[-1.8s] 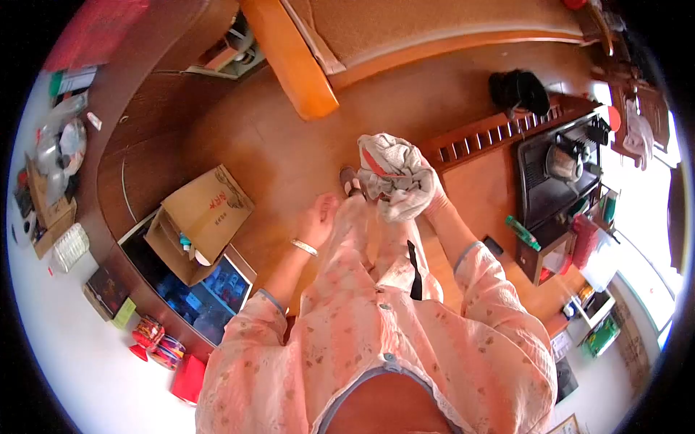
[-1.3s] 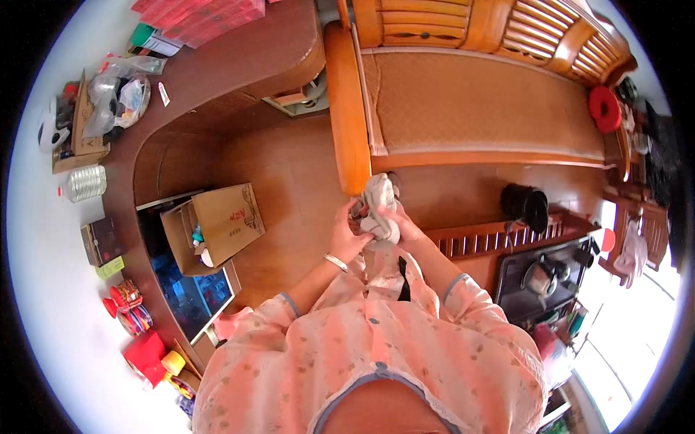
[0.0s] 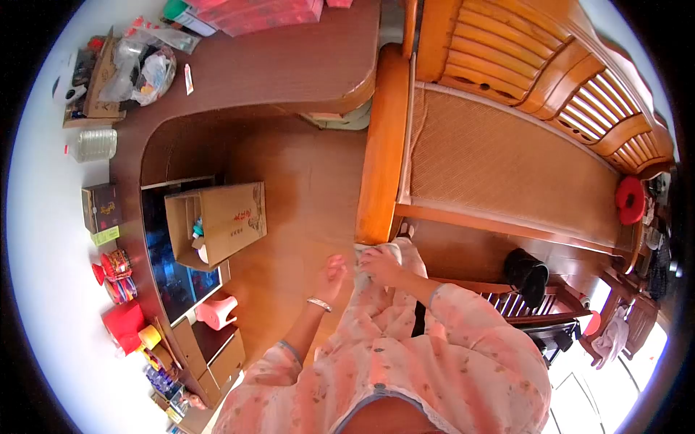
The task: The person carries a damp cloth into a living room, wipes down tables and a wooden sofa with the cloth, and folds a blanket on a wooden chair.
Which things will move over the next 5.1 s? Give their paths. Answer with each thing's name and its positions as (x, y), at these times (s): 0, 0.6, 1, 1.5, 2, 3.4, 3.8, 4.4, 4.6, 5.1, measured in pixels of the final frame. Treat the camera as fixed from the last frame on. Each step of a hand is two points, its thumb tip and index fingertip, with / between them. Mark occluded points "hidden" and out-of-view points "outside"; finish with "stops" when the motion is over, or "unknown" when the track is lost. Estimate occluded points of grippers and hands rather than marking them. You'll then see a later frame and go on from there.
grey cleaning cloth: (371, 260) outside outside (618, 50) (612, 44) (620, 114) (633, 93) (451, 18) (474, 55) (496, 13)
left hand: (345, 267)/(340, 255) (384, 234)/(381, 228) (490, 169)/(481, 158) (460, 181)/(452, 170) (584, 78)/(579, 67) unknown
right hand: (374, 277)/(365, 267) (517, 6)/outside outside (620, 68)/(625, 53) (612, 60)/(612, 44) (621, 122)/(626, 118) (607, 70)/(613, 69) (458, 35)/(439, 23) (485, 71)/(468, 63) (513, 25)/(501, 18)

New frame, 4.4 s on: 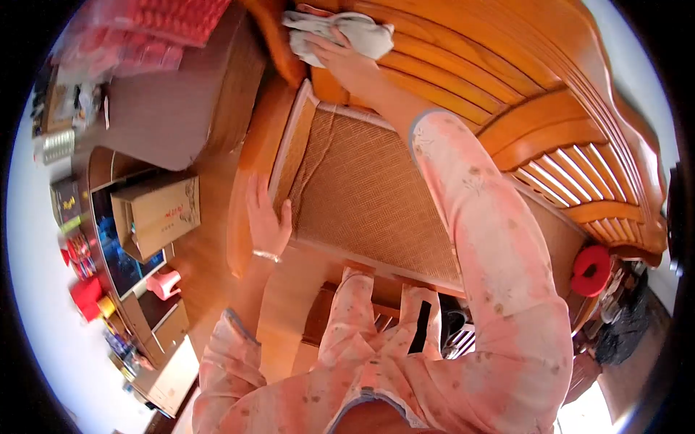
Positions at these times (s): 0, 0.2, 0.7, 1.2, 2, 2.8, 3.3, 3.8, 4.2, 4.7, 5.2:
grey cleaning cloth: (339, 37) (381, 86) (399, 30) (354, 96) (544, 196) (627, 194) (547, 176) (651, 219) (577, 213) (617, 201) (654, 234)
left hand: (282, 196)/(261, 172) (279, 172)/(264, 146) unknown
right hand: (346, 64)/(315, 49) (393, 111)/(368, 98) (426, 53)/(407, 39) (349, 116)/(345, 108) (535, 206)/(531, 198) (491, 296)/(491, 289) (489, 321)/(487, 316) (491, 325)/(488, 322) (477, 339)/(473, 335) (461, 363)/(459, 359) (495, 351)/(494, 347)

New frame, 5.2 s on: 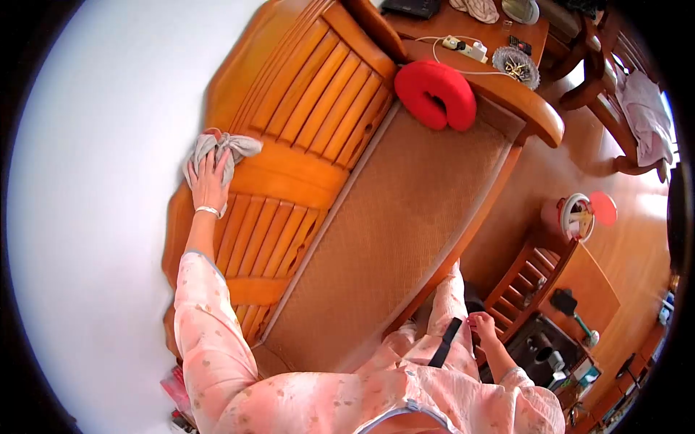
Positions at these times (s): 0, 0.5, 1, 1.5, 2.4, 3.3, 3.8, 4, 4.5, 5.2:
grey cleaning cloth: (217, 154) (307, 3) (317, 170) (377, 75) (392, 75) (343, 245) (547, 203) (579, 200) (557, 103) (417, 45)
red neck pillow: (435, 94) (435, 94) (435, 94) (435, 94) (474, 166) (449, 140) stops
white charging cable: (462, 72) (462, 72) (462, 72) (462, 72) (462, 72) (462, 72) (462, 72) (462, 72) (464, 70) (477, 24)
left hand: (225, 177)/(227, 145) (328, 8)/outside (310, 180)/(323, 174) (380, 90)/(391, 79) (393, 87)/(402, 79) (349, 218)/(347, 223) (532, 207)/(527, 195) (502, 143)/(497, 146) (461, 61)/(460, 70) (481, 25)/(481, 36)
right hand: (476, 315)/(470, 314) (511, 259)/(503, 262) (497, 273)/(491, 278) (470, 146)/(484, 127) (495, 181)/(491, 185) (495, 244)/(487, 246) (557, 200)/(546, 198) (584, 193)/(579, 192) (569, 130)/(566, 103) (435, 59)/(429, 50)

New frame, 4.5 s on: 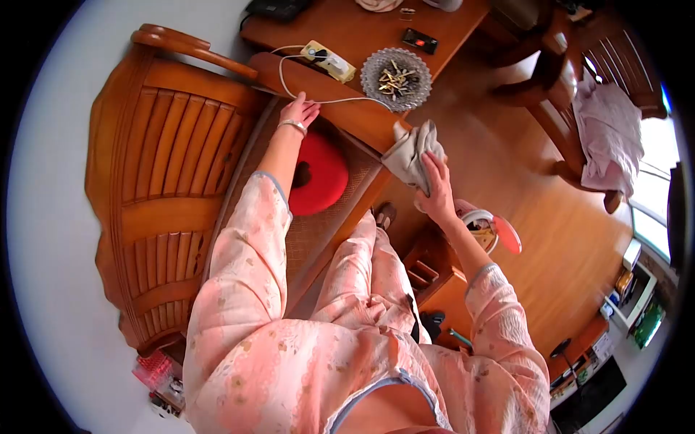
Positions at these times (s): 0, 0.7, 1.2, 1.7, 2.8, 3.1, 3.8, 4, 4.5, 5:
grey cleaning cloth: (415, 155) (262, 70) (418, 159) (438, 165) (438, 133) (461, 156) (529, 116) (536, 115) (522, 88) (515, 82)
white charging cable: (306, 102) (309, 47) (306, 84) (313, 97) stops
gold lighter: (407, 13) (407, 13) (407, 13) (407, 13) (407, 13) (407, 13) (412, 18) (429, 40) (419, 41) (419, 41)
striped towel: (378, 4) (378, 4) (378, 4) (378, 4) (378, 4) (378, 4) (378, 4) (378, 4) (378, 4) (349, 2)
left hand: (302, 92)/(307, 98) (315, 50)/(321, 62) (301, 80)/(304, 83) (378, 141)/(359, 133) (418, 99)/(413, 55) (412, 92)/(398, 49) (413, 15)/(410, 13) (428, 30)/(425, 30) outside outside
right hand: (425, 191)/(429, 157) (280, 86)/(278, 73) (429, 194)/(422, 164) (447, 158)/(450, 158) (433, 149)/(431, 123) (459, 166)/(461, 155) (529, 108)/(523, 110) (534, 106)/(529, 108) (521, 80)/(516, 84) (513, 74)/(510, 79)

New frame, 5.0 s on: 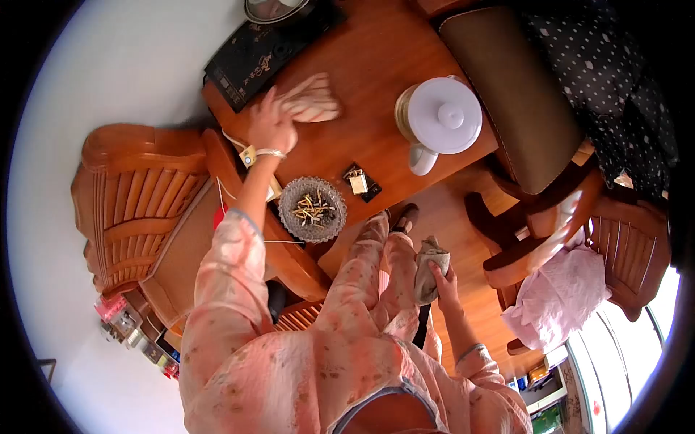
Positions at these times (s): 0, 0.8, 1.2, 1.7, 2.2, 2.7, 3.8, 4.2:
grey cleaning cloth: (431, 269) (488, 176) (447, 94) (376, 34) (462, 150) (416, 143) (278, 119) (382, 132)
striped towel: (302, 102) (268, 113) (268, 113) (268, 113) (268, 113) (268, 113) (219, 173) (294, 100)
pitcher with white lid: (438, 118) (434, 125) (380, 144) (342, 156) (369, 51) (399, 40) stops
left hand: (290, 111)/(286, 94) (451, 159)/(434, 153) (369, 166)/(374, 178) (317, 191)/(341, 196) (359, 65)/(376, 82) (398, 62)/(386, 66) (240, 190)/(218, 185) (288, 124)/(266, 110)
right hand: (433, 264)/(435, 257) (489, 177)/(497, 164) (443, 131)/(437, 91) (371, 66)/(365, 33) (482, 182)/(456, 157) (418, 177)/(400, 139) (286, 145)/(263, 127) (402, 169)/(372, 146)

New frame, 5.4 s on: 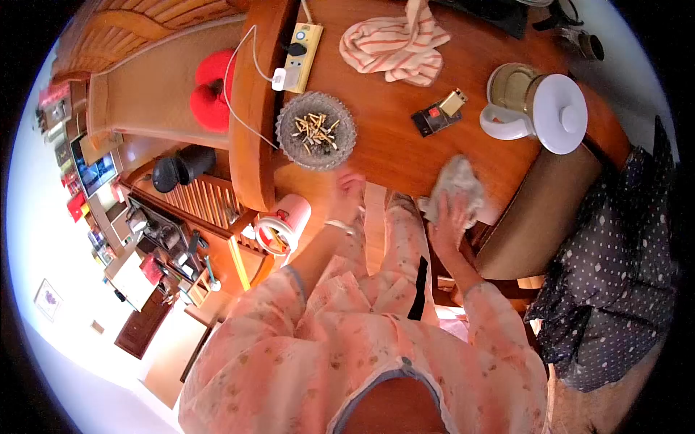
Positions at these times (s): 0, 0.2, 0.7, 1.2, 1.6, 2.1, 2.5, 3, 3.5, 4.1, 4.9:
grey cleaning cloth: (456, 191) (403, 168) (396, 168) (342, 97) (311, 147) (443, 214) (465, 237) (359, 198) (483, 206) (358, 234) (441, 217)
glass ashtray with cigarette butts: (315, 130) (315, 130) (306, 164) (294, 228) (291, 233) (295, 224) (323, 158) (324, 136) stops
left hand: (363, 177)/(355, 164) (313, 166)/(319, 162) (304, 195)/(304, 180) (287, 248)/(284, 229) (284, 252)/(281, 235) (285, 243)/(283, 226) (307, 185)/(305, 171) (307, 163)/(304, 148) (304, 156)/(308, 146) (306, 214)/(305, 200) (324, 231)/(328, 209)
right hand: (430, 221)/(445, 191) (389, 201)/(391, 165) (385, 208)/(384, 173) (318, 117)/(331, 82) (304, 165)/(292, 142) (433, 232)/(429, 213) (483, 235)/(481, 228) (376, 191)/(379, 185) (479, 198)/(505, 201) (348, 235)/(366, 215) (500, 286)/(512, 278)

